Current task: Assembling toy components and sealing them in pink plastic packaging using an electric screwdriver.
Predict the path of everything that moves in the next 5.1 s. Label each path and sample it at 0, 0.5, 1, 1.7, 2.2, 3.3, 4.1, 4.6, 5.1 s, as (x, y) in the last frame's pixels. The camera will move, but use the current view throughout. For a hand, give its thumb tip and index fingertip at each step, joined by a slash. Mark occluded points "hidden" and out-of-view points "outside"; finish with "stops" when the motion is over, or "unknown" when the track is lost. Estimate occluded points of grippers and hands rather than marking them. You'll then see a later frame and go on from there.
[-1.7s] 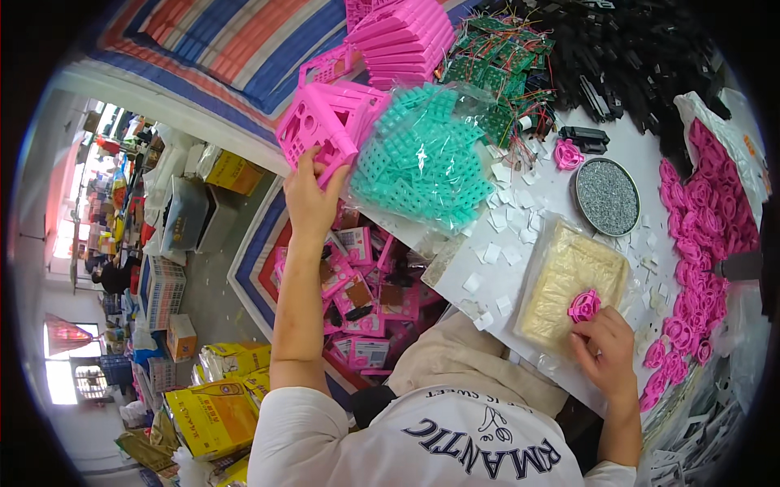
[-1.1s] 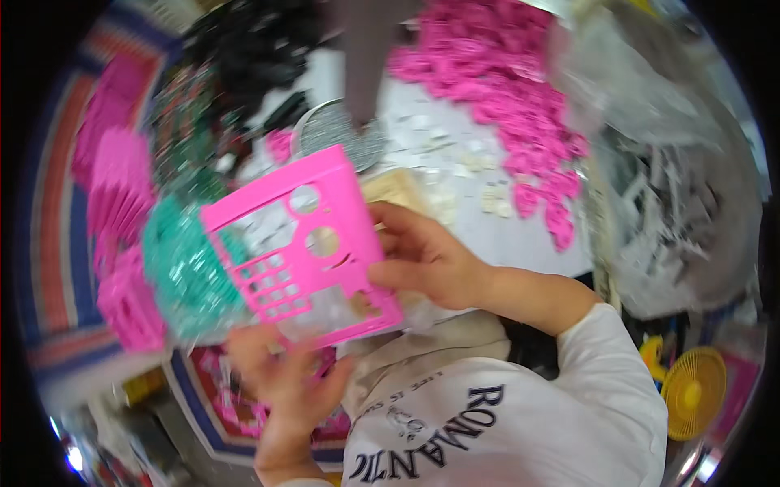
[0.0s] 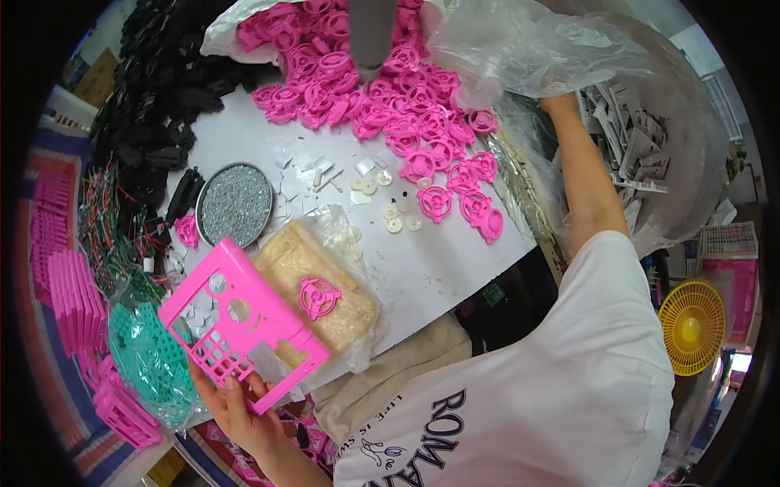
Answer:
pink plastic toy housing: (244, 326) (238, 326) (287, 324) (280, 301) (248, 321) (254, 324) (253, 325) (218, 318) (224, 316)
white printed faceplate: hidden hidden (454, 280) (252, 326) (253, 344) (268, 356) (263, 341) (221, 337) (224, 350)
left hand: (227, 377)/(193, 348) (223, 381)/(189, 352) (243, 369)/(217, 325) (228, 363)/(210, 319) (272, 363)/(165, 338) (287, 366)/(192, 353) (280, 347)/(200, 342) (239, 342)/(160, 347) (239, 349)/(180, 335)
right hand: (539, 83)/(542, 63) (628, 88)/(636, 86) (482, 288)/(443, 275) (293, 327)/(272, 287) (275, 296)/(252, 287) (271, 329)/(252, 321) (259, 327)/(241, 320) (310, 367)/(269, 317) (308, 378)/(256, 334)

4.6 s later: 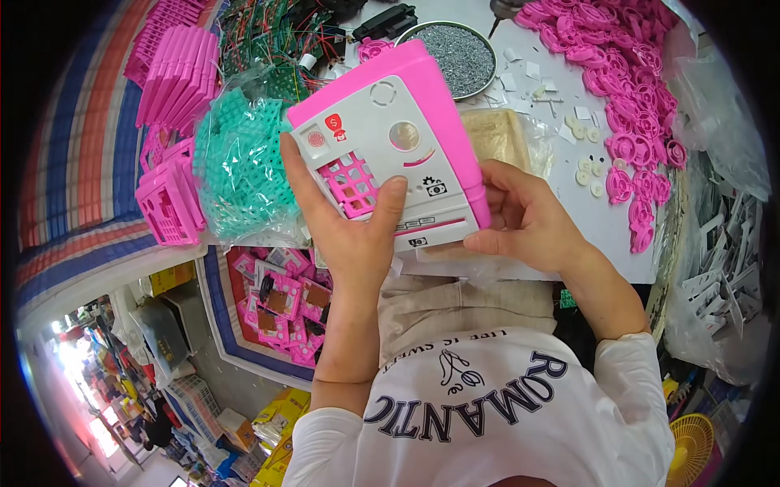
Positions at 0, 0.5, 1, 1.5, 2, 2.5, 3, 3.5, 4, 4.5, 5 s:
pink plastic toy housing: (396, 140) (405, 142) (392, 142) (403, 136) (405, 155) (403, 136) (427, 155) (471, 183) (467, 176) (474, 175) (462, 176)
white printed faceplate: (384, 161) (378, 176) (370, 175) (386, 166) (398, 184) (401, 156) (429, 178) (459, 177) (458, 165) stops
left hand: (403, 178)/(288, 136) (399, 185)/(315, 138) (439, 232)/(300, 163) (295, 181)/(310, 150) (273, 166)/(332, 130) (322, 181)/(368, 187) (297, 152)/(334, 135) (416, 249)/(438, 227) (460, 255)/(476, 210) (468, 250)/(480, 211) (505, 238)/(506, 237)
right hand: (468, 249)/(446, 175) (461, 259)/(436, 180) (451, 255)/(440, 184) (475, 227)/(457, 170) (488, 260)/(483, 197) (489, 227)/(473, 159) (520, 228)/(495, 172) (527, 194)/(509, 148) (504, 196)/(499, 147) (597, 139)/(597, 119) (514, 233)/(514, 210)

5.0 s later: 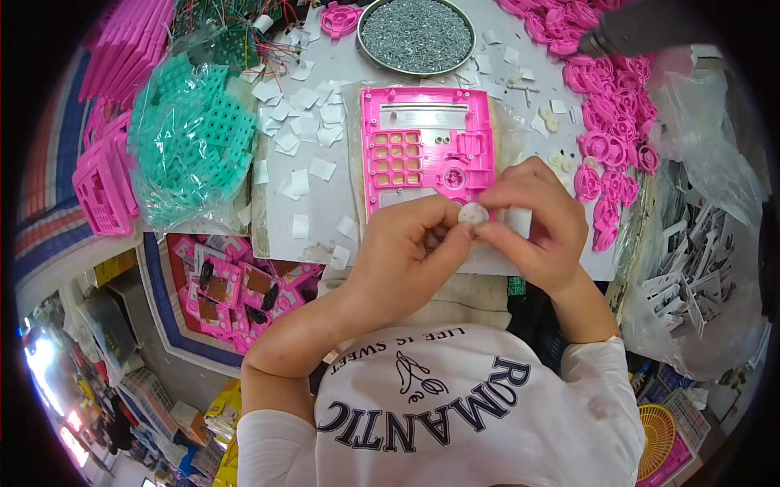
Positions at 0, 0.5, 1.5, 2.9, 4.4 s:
small white plastic disc: (473, 215) (467, 202) (456, 178) (457, 182) hidden
gray electric screwdriver: (646, 27) (655, 49) (670, 94) (632, 179) (606, 159)
left hand: (470, 232)/(469, 231) (399, 207)/(399, 181) (452, 69)/(436, 61) (463, 203)/(458, 175) (450, 201)/(448, 178)
right hand: (480, 227)/(483, 203) (459, 170)/(462, 160) (680, 77)/(646, 20) (584, 194)/(575, 133) (466, 184)/(477, 144)

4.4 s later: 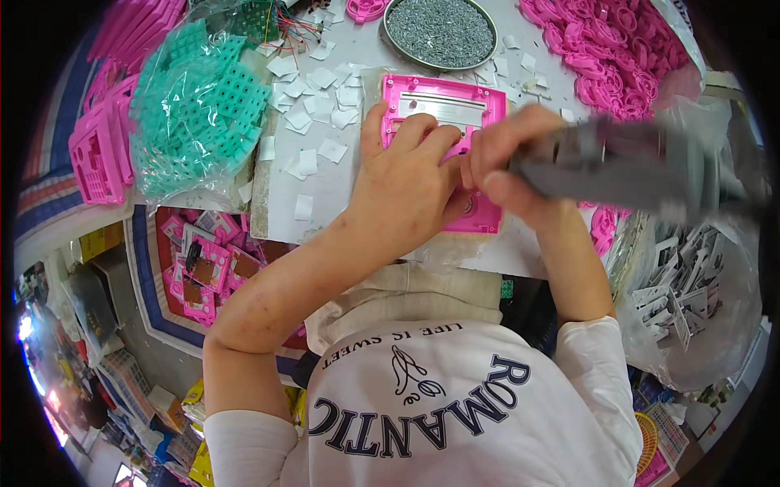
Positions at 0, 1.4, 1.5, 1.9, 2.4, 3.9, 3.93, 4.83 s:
gray electric screwdriver: (622, 164) (694, 86) stops
teal rubber keypad: hidden (427, 209) (445, 201) (417, 146) hidden hidden hidden hidden
brown circuit board with wires: hidden hidden hidden hidden hidden (338, 158) (341, 151) (271, 137)
left hand: (456, 196)/(456, 172) (408, 242)/(401, 208) (399, 249)/(394, 213) (342, 218)/(338, 193) (260, 96)/(257, 71) (301, 180)/(326, 148) (324, 203)/(343, 165) (243, 155)/(307, 122)
right hand: (485, 177)/(498, 139) (448, 231)/(433, 178) (458, 199)/(449, 160) (418, 139)/(415, 108) (413, 257)/(403, 156) (399, 106)/(381, 117) (402, 99)/(380, 117) (372, 139)/(339, 148)

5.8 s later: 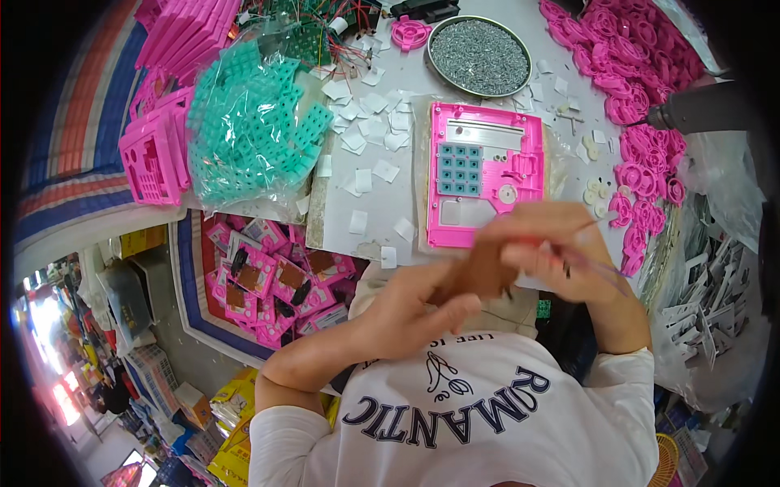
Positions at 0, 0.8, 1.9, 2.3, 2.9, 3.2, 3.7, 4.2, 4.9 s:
gray electric screwdriver: (707, 107) (707, 107) (707, 107) (707, 107) (707, 107) (707, 107) (678, 112) (672, 231) (671, 175)
brown circuit board with wires: (479, 272) (467, 172) (470, 171) (469, 169) stops
left hand: (471, 310)/(485, 286) (471, 306)/(462, 223) (413, 207)/(412, 191) (443, 230)/(448, 189) (452, 39)/(445, 37) (449, 39)/(448, 40) (485, 159)/(483, 149) (474, 223)/(474, 213) (467, 37)/(460, 40)
right hand: (505, 256)/(484, 229) (461, 147)/(461, 129) (464, 146)/(465, 129) (499, 154)/(494, 92) (456, 241)/(462, 178) (605, 183)/(613, 108) (675, 111)/(634, 38) (595, 303)/(608, 195) (630, 180)/(606, 106)

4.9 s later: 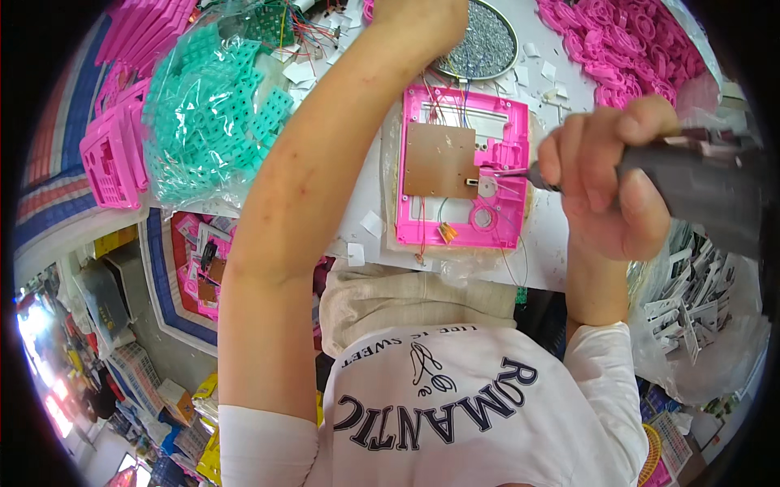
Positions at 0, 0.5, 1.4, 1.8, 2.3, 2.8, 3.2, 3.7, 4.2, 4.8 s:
gray electric screwdriver: (676, 185) (648, 127) (667, 248) (665, 258) (651, 193) (567, 71) (595, 84) (635, 228) (610, 198) (642, 99)
left hand: (447, 16)/(439, 19) (443, 64)/(420, 76) (438, 227)/(446, 221) (439, 227)/(445, 221) (409, 217)/(409, 208) (388, 210)/(369, 217) (407, 188)/(401, 183) (442, 204)/(436, 190) (408, 204)/(416, 183) (441, 247)/(443, 242)
right hand: (638, 193)/(620, 105) (556, 131)/(542, 80) (672, 357)/(684, 245) (664, 369)/(680, 249) (634, 230)/(623, 133) (425, 100)/(442, 80) (479, 117)/(455, 51) (593, 260)/(570, 184) (457, 204)/(486, 163) (653, 135)/(683, 53)

